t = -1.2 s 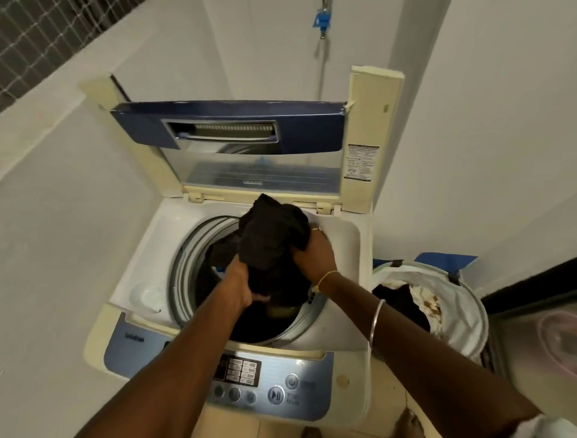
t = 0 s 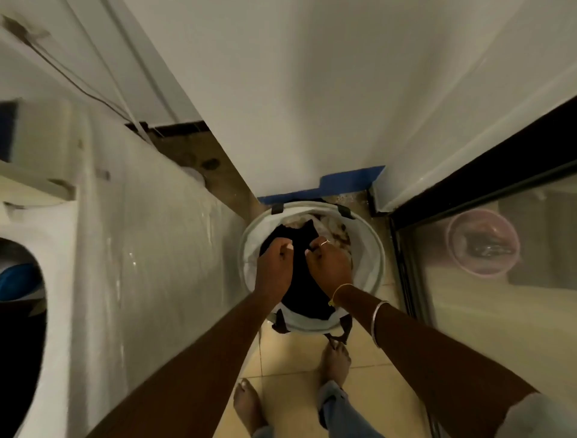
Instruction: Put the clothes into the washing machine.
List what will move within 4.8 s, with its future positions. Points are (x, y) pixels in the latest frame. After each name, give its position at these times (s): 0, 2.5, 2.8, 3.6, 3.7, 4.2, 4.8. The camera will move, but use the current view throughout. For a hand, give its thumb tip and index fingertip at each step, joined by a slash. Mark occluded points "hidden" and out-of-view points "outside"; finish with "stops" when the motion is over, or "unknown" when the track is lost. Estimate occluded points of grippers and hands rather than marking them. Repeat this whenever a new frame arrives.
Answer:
black garment: (300, 275) outside outside (7, 347) stops
cream and orange patterned sheet: (332, 230) (332, 230) (332, 230) (332, 230) (332, 230) (332, 230) (307, 252)
right hand: (308, 250)/(311, 246) outside outside outside outside (299, 240)/(300, 243) (307, 269)/(312, 246)

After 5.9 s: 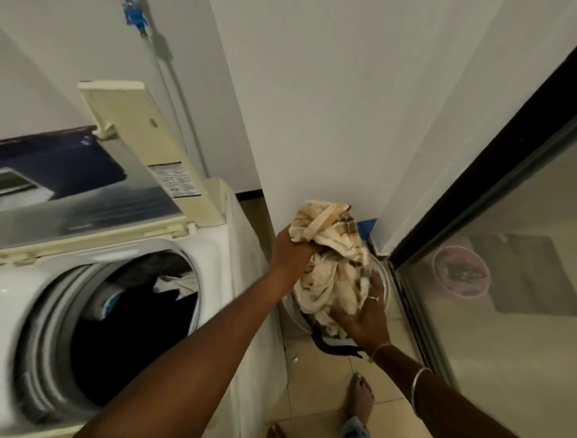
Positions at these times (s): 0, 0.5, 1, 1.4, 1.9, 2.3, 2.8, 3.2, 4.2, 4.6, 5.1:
cream and orange patterned sheet: (331, 262) (220, 227) (148, 255) (188, 288) (201, 281) (203, 281) (137, 287) (115, 280) (145, 325) (155, 310) (143, 312)
left hand: (330, 237)/(320, 222) (111, 229)/(146, 212) (1, 328)/(69, 305) (108, 304)/(113, 296) (236, 306)/(226, 233) (235, 305)/(221, 227) (104, 262)/(66, 222) outside (68, 359)/(65, 331) (184, 351)/(192, 277) (170, 321)/(147, 263)
right hand: (329, 303)/(371, 266) (287, 228)/(295, 219) (2, 303)/outside (126, 308)/(113, 277) (223, 306)/(269, 236) (250, 275)/(260, 263) (68, 273)/(35, 210) (185, 299)/(189, 248) (117, 294)/(117, 262) (202, 347)/(210, 268) (120, 280)/(144, 261)

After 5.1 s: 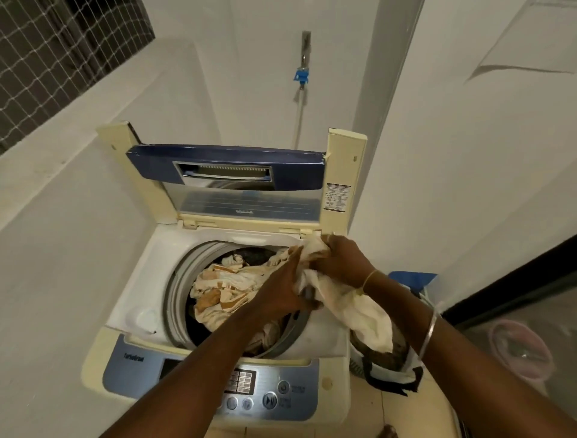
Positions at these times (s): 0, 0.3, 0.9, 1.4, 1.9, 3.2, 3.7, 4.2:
cream and orange patterned sheet: (266, 289) (243, 275) (236, 293) stops
large tan cloth: (383, 355) (383, 355) (383, 355) (383, 355) (383, 355) (436, 302) (501, 242) (462, 224)
left hand: (317, 296)/(303, 250) (211, 244)/(207, 238) (264, 270)/(267, 263) (393, 257)/(393, 254) (386, 299)/(386, 302) unknown
right hand: (299, 256)/(308, 248) (225, 224)/(228, 210) (278, 261)/(280, 255) (406, 251)/(402, 253) (398, 312)/(400, 317) (415, 307)/(412, 300) (444, 299)/(465, 287) (435, 266)/(436, 266)

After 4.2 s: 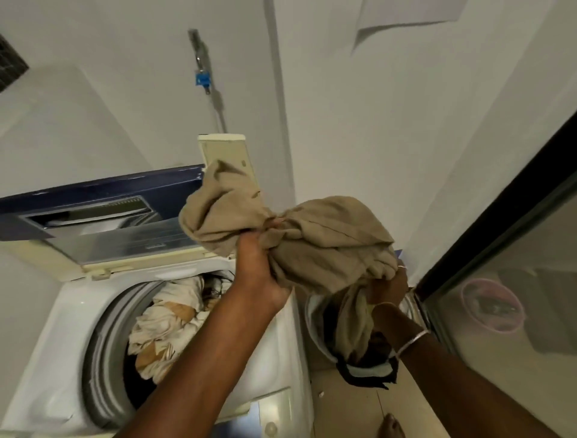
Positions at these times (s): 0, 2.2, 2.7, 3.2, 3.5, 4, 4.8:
large tan cloth: (302, 239) (260, 281) (212, 266) (234, 304) (247, 306) (245, 300) (223, 306)
left hand: (246, 225)/(280, 220) (254, 278)/(257, 263) (153, 302)/(141, 300) (190, 326)/(173, 297) (288, 322)/(278, 258) (291, 312)/(282, 245) (127, 372)/(122, 351)
right hand: (372, 255)/(374, 255) (319, 250)/(320, 243) (121, 275)/(106, 233) (216, 309)/(216, 291) (291, 316)/(311, 247) (308, 278)/(313, 277) (170, 364)/(169, 331)

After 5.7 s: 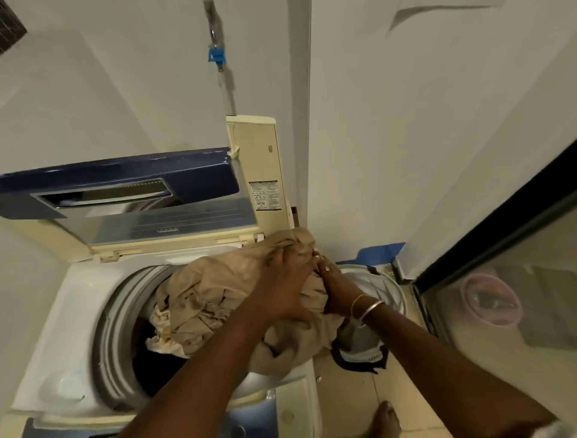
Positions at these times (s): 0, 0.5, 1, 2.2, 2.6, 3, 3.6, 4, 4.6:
large tan cloth: (252, 298) (244, 289) (222, 291) (225, 309) (187, 306) (197, 317) (184, 322) (197, 317) (183, 325)
left hand: (315, 316)/(317, 253) (273, 297)/(245, 230) (149, 343)/(127, 310) (293, 298)/(287, 262) (167, 272)/(168, 264) (105, 347)/(101, 331) (241, 289)/(240, 272) (280, 286)/(275, 268) (172, 354)/(153, 319)
right hand: (307, 309)/(311, 254) (268, 251)/(264, 244) (151, 319)/(154, 297) (313, 318)/(312, 298) (203, 254)/(192, 244) (172, 329)/(172, 305) (253, 278)/(256, 254) (293, 271)/(301, 277) (188, 351)/(183, 306)

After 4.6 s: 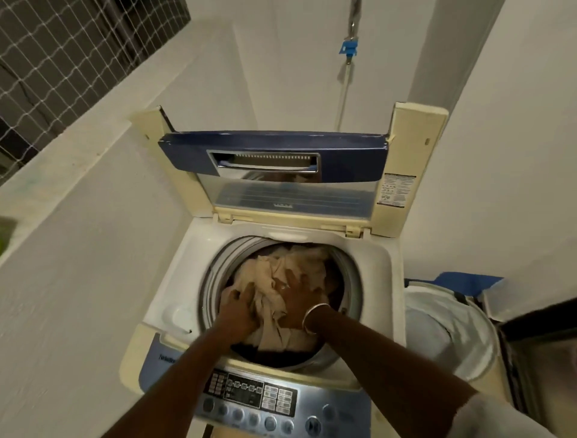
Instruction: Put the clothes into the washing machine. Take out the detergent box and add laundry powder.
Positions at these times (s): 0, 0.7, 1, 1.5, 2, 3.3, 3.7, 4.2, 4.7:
large tan cloth: (275, 296) (283, 298) (287, 293) (278, 302) stops
left hand: (265, 319)/(250, 283) (280, 307)/(276, 286) (289, 287)/(283, 288) (358, 255)/(364, 249) (459, 333)/(462, 304) (226, 324)/(210, 258) (129, 274)/(121, 214) (188, 261)/(168, 207) (227, 238)/(207, 185)
right hand: (277, 320)/(277, 278) (285, 322)/(292, 290) (292, 313)/(295, 279) (365, 271)/(365, 274) (475, 326)/(491, 304) (264, 315)/(284, 242) (176, 267)/(207, 206) (220, 258)/(244, 207) (247, 240)/(277, 198)

